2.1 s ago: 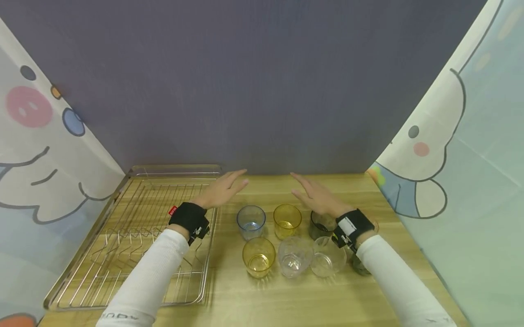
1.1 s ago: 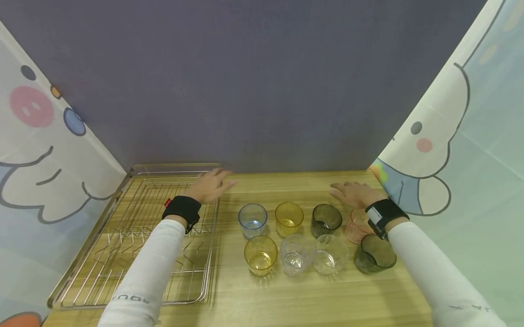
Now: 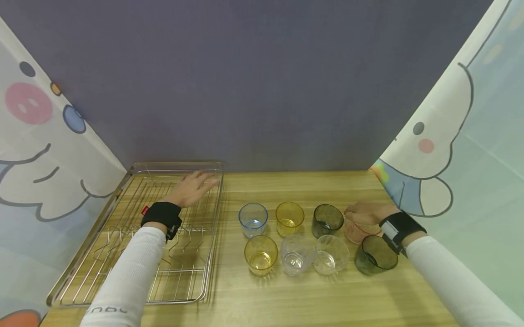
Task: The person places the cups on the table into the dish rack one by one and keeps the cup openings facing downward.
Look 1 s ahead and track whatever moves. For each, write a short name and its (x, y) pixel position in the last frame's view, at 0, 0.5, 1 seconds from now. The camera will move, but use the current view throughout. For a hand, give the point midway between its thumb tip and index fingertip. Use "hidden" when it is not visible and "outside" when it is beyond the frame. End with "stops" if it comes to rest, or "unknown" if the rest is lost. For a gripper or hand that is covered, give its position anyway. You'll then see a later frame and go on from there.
right hand: (349, 220) (355, 227) (362, 229)

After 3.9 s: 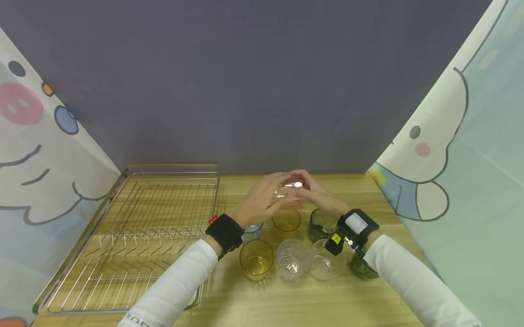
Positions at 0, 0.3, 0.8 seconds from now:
pink glass cup: (289, 193) (284, 190) (279, 190)
left hand: (292, 188) (282, 178) (265, 171)
right hand: (288, 184) (288, 177) (283, 174)

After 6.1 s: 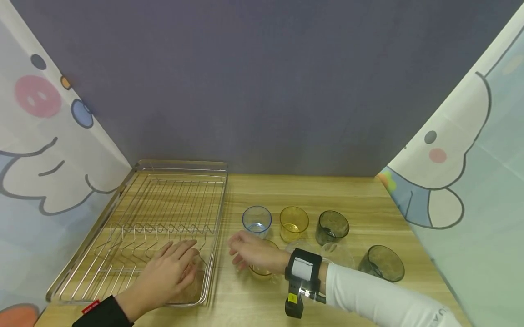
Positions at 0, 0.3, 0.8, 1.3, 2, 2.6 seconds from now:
left hand: (191, 268) (187, 265) (194, 264) (194, 244) (198, 228) (205, 193)
right hand: (224, 249) (224, 249) (224, 248) (230, 245) (251, 226) (283, 206)

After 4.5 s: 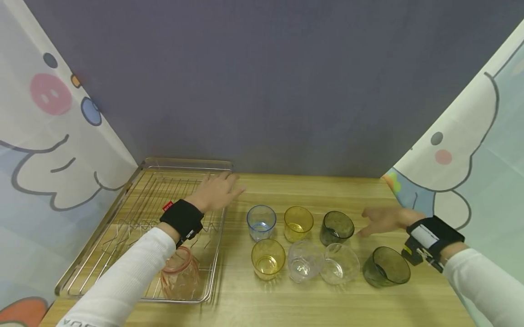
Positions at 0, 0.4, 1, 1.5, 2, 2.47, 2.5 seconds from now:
left hand: (239, 183) (244, 182) (245, 198) (241, 196) (231, 183) (224, 179) (224, 179)
right hand: (364, 227) (365, 252) (371, 270) (377, 276) (380, 276) (382, 267) (382, 266)

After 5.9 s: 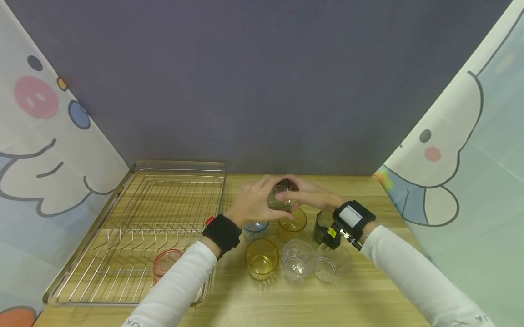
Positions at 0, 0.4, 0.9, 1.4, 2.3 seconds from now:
dark gray glass cup: (283, 195) (277, 200) (273, 194) (269, 193) (249, 184)
left hand: (289, 201) (277, 191) (262, 178) (258, 176) (242, 166)
right hand: (274, 191) (273, 194) (275, 186) (276, 186) (289, 177)

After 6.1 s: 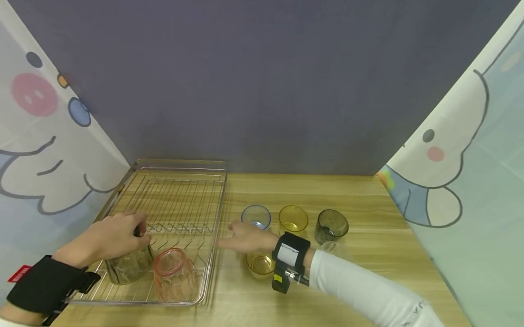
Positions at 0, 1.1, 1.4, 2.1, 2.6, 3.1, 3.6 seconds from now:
dark gray glass cup: (129, 259) (135, 278) stops
left hand: (141, 242) (144, 256) (145, 258) (134, 252) (141, 255) (152, 244) (155, 233)
right hand: (219, 239) (217, 246) (217, 248) (215, 251) (215, 253) (215, 251) (216, 244)

